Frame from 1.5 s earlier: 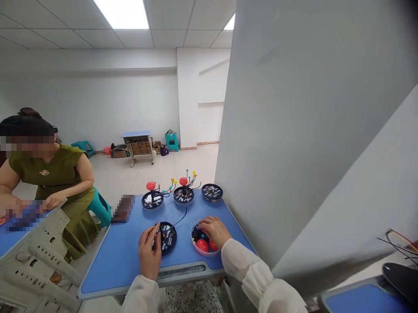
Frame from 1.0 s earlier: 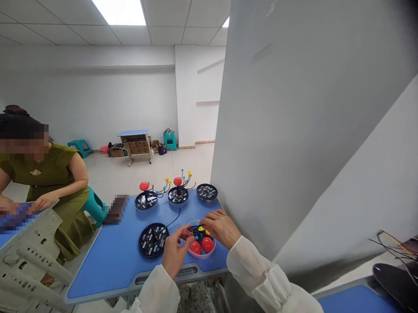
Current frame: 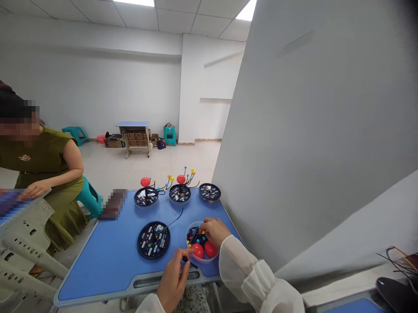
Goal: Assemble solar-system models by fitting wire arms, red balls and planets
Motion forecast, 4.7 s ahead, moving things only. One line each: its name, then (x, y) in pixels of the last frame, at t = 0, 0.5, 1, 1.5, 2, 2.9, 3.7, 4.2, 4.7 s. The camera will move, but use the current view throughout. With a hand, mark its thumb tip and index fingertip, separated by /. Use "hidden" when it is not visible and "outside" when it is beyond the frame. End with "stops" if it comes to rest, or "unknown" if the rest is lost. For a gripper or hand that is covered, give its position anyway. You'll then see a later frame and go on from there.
straight black plastic arm: (185, 258) (187, 264) (188, 267) (188, 264) (186, 258) (165, 269) (162, 277) (164, 274) (166, 278)
curved black wire rod: hidden hidden hidden hidden hidden (210, 278) (205, 285) (202, 292) (206, 280)
left hand: (189, 259)/(193, 258) (187, 265)/(191, 264) (186, 267)/(191, 266) (185, 266)/(190, 263) (184, 257)/(187, 257) (165, 267)/(161, 261) (167, 275)/(157, 269) (167, 271)/(158, 265) (171, 276)/(162, 263)
right hand: (207, 233)/(200, 234) (214, 243)/(205, 237) (210, 247)/(212, 253) (210, 249)/(209, 251) (209, 236)/(205, 236) (196, 273)/(192, 259) (190, 283)/(189, 276) (188, 287)/(187, 278) (190, 282)/(188, 272)

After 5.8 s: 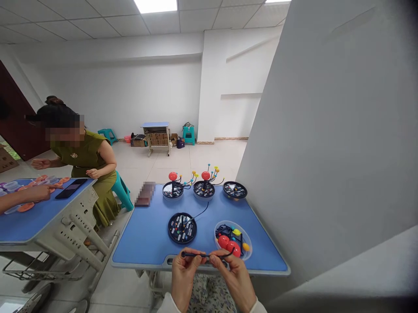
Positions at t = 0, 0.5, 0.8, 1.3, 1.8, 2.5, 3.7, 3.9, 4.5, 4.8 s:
straight black plastic arm: (194, 255) (193, 251) (195, 251) (196, 252) (191, 237) (185, 216) (187, 223) stops
curved black wire rod: (221, 255) (222, 252) (222, 251) (222, 251) (218, 236) (203, 207) (206, 217) stops
left hand: (201, 252)/(199, 253) (202, 250)/(199, 249) (195, 246)/(197, 248) (196, 248)/(198, 253) (188, 235)/(189, 232) (185, 216)/(186, 213) (184, 224)/(183, 224) (183, 225)/(183, 225) (185, 228)/(185, 219) (225, 235)/(225, 234)
right hand: (210, 253)/(208, 255) (209, 250)/(206, 253) (210, 250)/(208, 252) (209, 249)/(208, 255) (204, 234)/(204, 239) (196, 205)/(196, 208) (214, 223)/(210, 225) (239, 223)/(235, 221) (240, 233)/(238, 231) (237, 226)/(235, 224)

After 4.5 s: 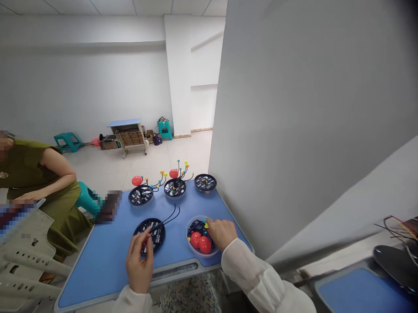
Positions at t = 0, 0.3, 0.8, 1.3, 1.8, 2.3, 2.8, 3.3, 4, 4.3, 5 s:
straight black plastic arm: hidden hidden (187, 244) (196, 256) hidden hidden hidden hidden hidden hidden hidden
short curved black wire rod: hidden hidden hidden hidden hidden hidden hidden hidden hidden (206, 216) (197, 215)
left hand: (150, 238)/(150, 228) (192, 235)/(193, 234) (191, 244)/(194, 246) (193, 258)/(199, 258) (194, 259)/(200, 259) (194, 261)/(199, 262) (189, 253)/(193, 256) (188, 252)/(193, 253) stops
right hand: (210, 227)/(209, 224) (205, 221)/(204, 219) (206, 230)/(199, 231) (208, 230)/(206, 233) (210, 235)/(204, 237) (205, 225)/(199, 225) (209, 235)/(193, 230) (205, 235)/(200, 234) (200, 233)/(198, 231) (196, 209)/(199, 210) (201, 205)/(199, 203)

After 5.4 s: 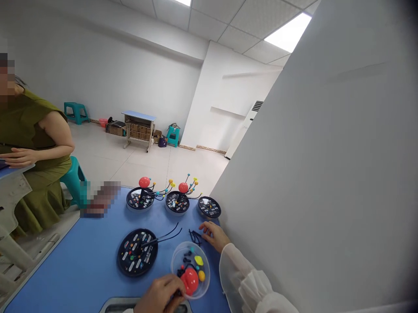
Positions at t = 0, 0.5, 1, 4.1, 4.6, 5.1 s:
clear plastic bowl of parts: (191, 270) (187, 271) (182, 273) stops
right hand: (203, 236)/(198, 231) (201, 235)/(200, 237) (205, 243)/(202, 244) outside outside outside

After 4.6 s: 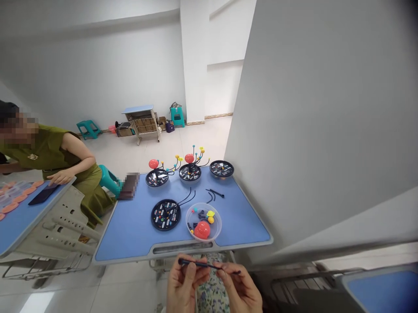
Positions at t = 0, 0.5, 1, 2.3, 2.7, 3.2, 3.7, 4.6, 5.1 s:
straight black plastic arm: (193, 263) (192, 266) (193, 271) (189, 258) (189, 260) (188, 261) (173, 219) (170, 201) (170, 206)
curved black wire rod: (224, 270) (225, 276) (226, 276) (216, 253) (215, 255) (213, 257) (199, 215) (184, 191) (185, 199)
left hand: (195, 260)/(194, 263) (192, 263)/(191, 263) (195, 268)/(194, 266) (190, 257)/(190, 249) (191, 257)/(195, 254) (191, 257)/(194, 258) (163, 219)/(165, 212) (165, 203)/(167, 202) (166, 210)/(168, 210)
right hand: (220, 269)/(222, 269) (219, 277)/(221, 275) (217, 275)/(221, 273) (208, 252)/(204, 250) (205, 253)/(207, 257) (201, 253)/(205, 263) (187, 212)/(190, 217) (172, 200)/(165, 197) (172, 207)/(169, 207)

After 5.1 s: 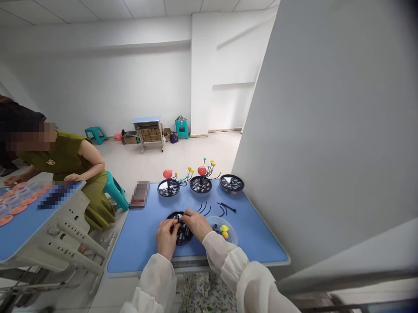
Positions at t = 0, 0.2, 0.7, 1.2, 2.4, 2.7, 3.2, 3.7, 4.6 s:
straight black plastic arm: (229, 207) (229, 207) (229, 207) (230, 208) (210, 236) (202, 268) (196, 278) (198, 278) (205, 283)
curved black wire rod: (223, 208) (223, 208) (223, 208) (223, 208) (239, 255) (237, 266) (231, 276) (232, 279) (232, 283)
left hand: (178, 222)/(179, 222) (178, 222)/(179, 221) (189, 236)/(190, 228) (199, 248)/(204, 239) (215, 239)/(217, 238) (204, 269)/(202, 258) (200, 275)/(199, 275) (199, 273)/(203, 274) (207, 279)/(210, 282)
right hand: (184, 219)/(180, 219) (183, 232)/(177, 225) (237, 212)/(234, 214) (231, 220)/(228, 223) (238, 259)/(226, 246) (241, 265)/(224, 258) (229, 278)/(224, 273) (229, 281)/(227, 276) (227, 279)/(228, 280)

